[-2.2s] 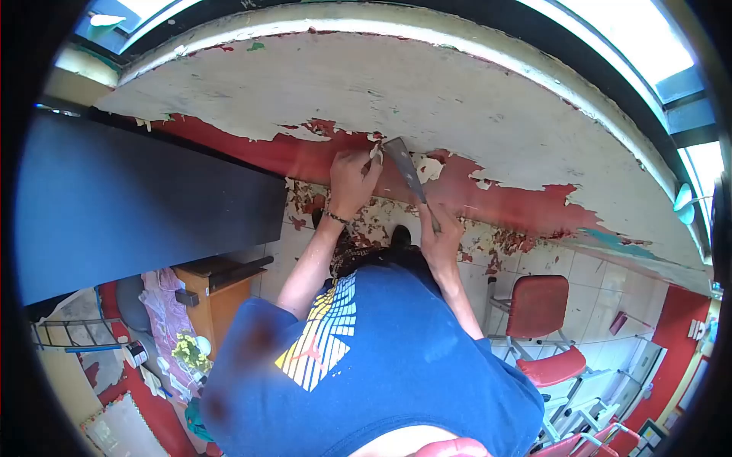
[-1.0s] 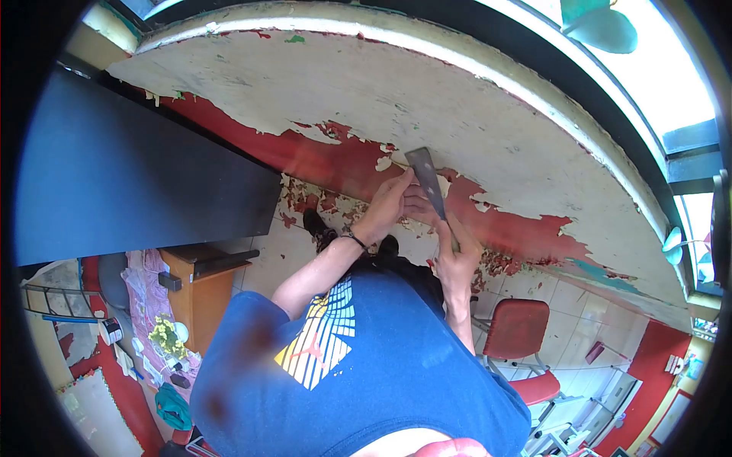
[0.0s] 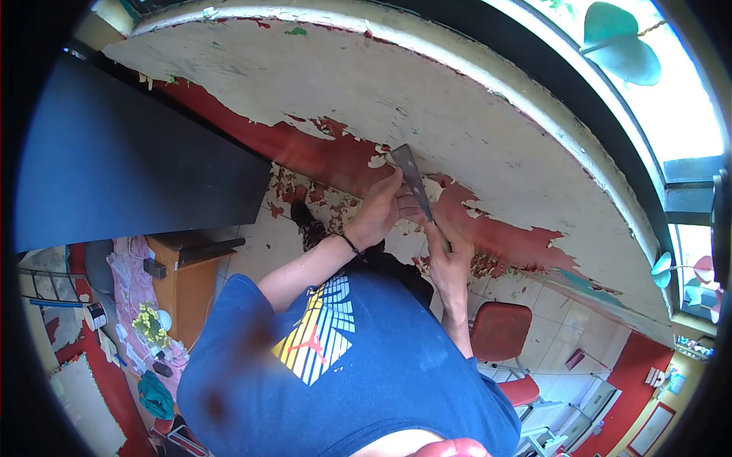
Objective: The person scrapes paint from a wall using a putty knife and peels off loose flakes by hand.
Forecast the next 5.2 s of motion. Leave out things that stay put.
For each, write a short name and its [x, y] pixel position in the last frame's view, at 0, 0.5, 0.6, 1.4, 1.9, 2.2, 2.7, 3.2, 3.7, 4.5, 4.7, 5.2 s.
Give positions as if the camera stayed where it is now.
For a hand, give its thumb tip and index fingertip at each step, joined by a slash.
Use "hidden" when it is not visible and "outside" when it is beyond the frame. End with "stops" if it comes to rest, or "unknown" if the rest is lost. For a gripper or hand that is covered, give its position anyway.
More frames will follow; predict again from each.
metal putty knife: [414, 182] [414, 183] [411, 182] [414, 184] [412, 182] [411, 181] [422, 185] [400, 170] [417, 186] [419, 187] [412, 185] [412, 183]
left hand: [399, 173]/[417, 183] [396, 172]/[417, 182] [396, 172]/[415, 183] [396, 167]/[416, 178] [395, 170]/[415, 182] [393, 170]/[413, 180] [400, 164]/[419, 175] [379, 156]/[403, 160] [386, 142]/[408, 149] [402, 154]/[415, 166] [401, 156]/[413, 166] [396, 152]/[410, 164]
right hand: [433, 231]/[434, 217] [426, 231]/[428, 212] [425, 234]/[426, 216] [425, 229]/[427, 213] [423, 227]/[425, 212] [423, 226]/[425, 212] [427, 233]/[431, 215] [417, 215]/[419, 197] [423, 231]/[422, 214] [426, 228]/[424, 210] stops

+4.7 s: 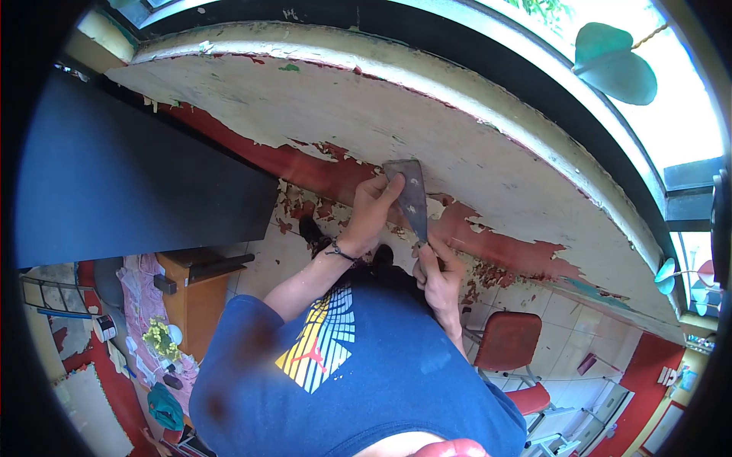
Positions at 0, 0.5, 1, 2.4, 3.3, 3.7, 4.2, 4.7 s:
metal putty knife: [414, 207] [413, 204] [415, 205] [404, 194] [420, 205] [420, 206] [409, 203] [411, 202]
left hand: [402, 179]/[414, 187] [396, 175]/[411, 186] [389, 176]/[402, 185] [379, 161]/[394, 176] [399, 179]/[420, 191] [396, 180]/[418, 193] [385, 179]/[408, 189] [390, 180]/[412, 189]
right hand: [425, 249]/[420, 232] [428, 247]/[422, 227] [428, 249]/[423, 228] [422, 239]/[412, 216] [431, 251]/[431, 233] [432, 247]/[430, 233] [419, 246]/[417, 231] [425, 243]/[423, 227]

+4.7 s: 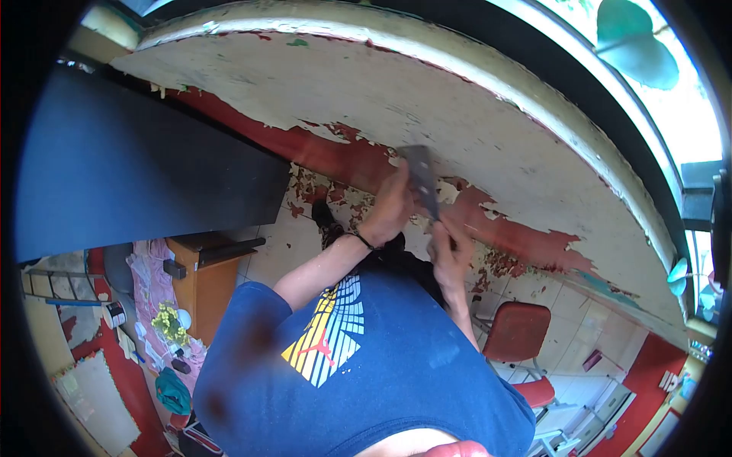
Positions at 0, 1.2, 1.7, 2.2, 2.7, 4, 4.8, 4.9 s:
left hand: [403, 162]/[426, 172] [410, 169]/[429, 180] [402, 165]/[426, 178] [391, 172]/[412, 180] [406, 170]/[423, 178] [404, 166]/[423, 174] [406, 168]/[423, 176] [408, 171]/[424, 179]

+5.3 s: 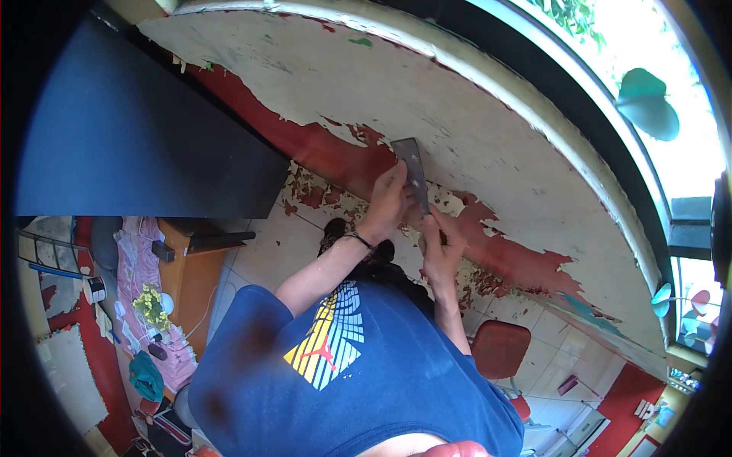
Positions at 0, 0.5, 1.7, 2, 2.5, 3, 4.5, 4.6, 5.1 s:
left hand: [401, 166]/[420, 176] [392, 157]/[411, 172] [396, 163]/[411, 175] stops
right hand: [430, 223]/[431, 209] [420, 225]/[418, 213] [418, 222]/[416, 209] [416, 219]/[415, 208] [423, 219]/[423, 207] [416, 220]/[415, 208] [422, 220]/[421, 211] [420, 214]/[419, 205] [421, 218]/[415, 216]

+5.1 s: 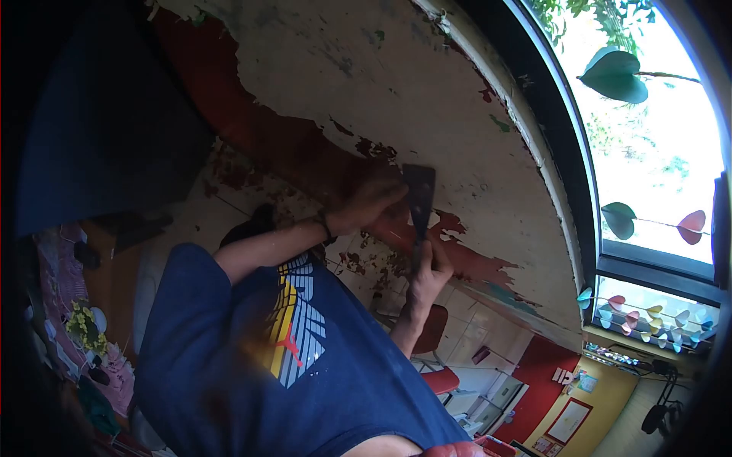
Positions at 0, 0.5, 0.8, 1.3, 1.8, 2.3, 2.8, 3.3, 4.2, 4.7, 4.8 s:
metal putty knife: [420, 205] [413, 197] [414, 198] [410, 188] [423, 195] [435, 210] [431, 204] [433, 205] [416, 188] [410, 196] [421, 205]
left hand: [405, 191]/[410, 199] [405, 182]/[413, 196] [402, 180]/[411, 195] [399, 176]/[411, 191] [405, 175]/[414, 191] [420, 181]/[427, 196] [417, 176]/[423, 186] [423, 176]/[426, 190] [405, 159]/[414, 172] [397, 166]/[409, 178] [401, 170]/[412, 182]
right hand: [428, 241]/[418, 237] [425, 234]/[417, 228] [427, 237]/[418, 230] [422, 226]/[415, 217] [431, 236]/[424, 226] [440, 246]/[433, 235] [435, 241]/[424, 229] [432, 240]/[422, 230] [424, 231]/[412, 221] [421, 236]/[414, 225] [426, 243]/[419, 237]

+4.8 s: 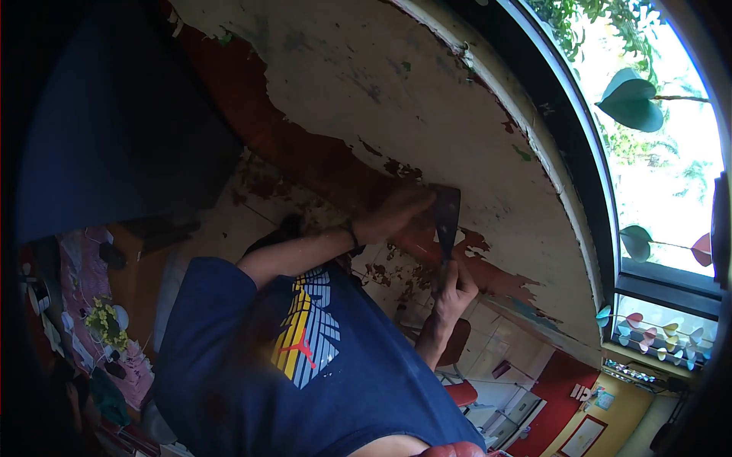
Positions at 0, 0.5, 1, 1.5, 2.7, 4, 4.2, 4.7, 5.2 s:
metal putty knife: [446, 224] [435, 219] [428, 202] [442, 222] [439, 216] [440, 214] [438, 216] [437, 213] [431, 204]
right hand: [450, 261]/[444, 255] [435, 259]/[431, 248] [429, 244]/[430, 232] [443, 256]/[445, 242] [440, 256]/[440, 242] [445, 253]/[444, 242] [443, 256]/[443, 245] [444, 252]/[442, 241] [436, 245]/[436, 234]

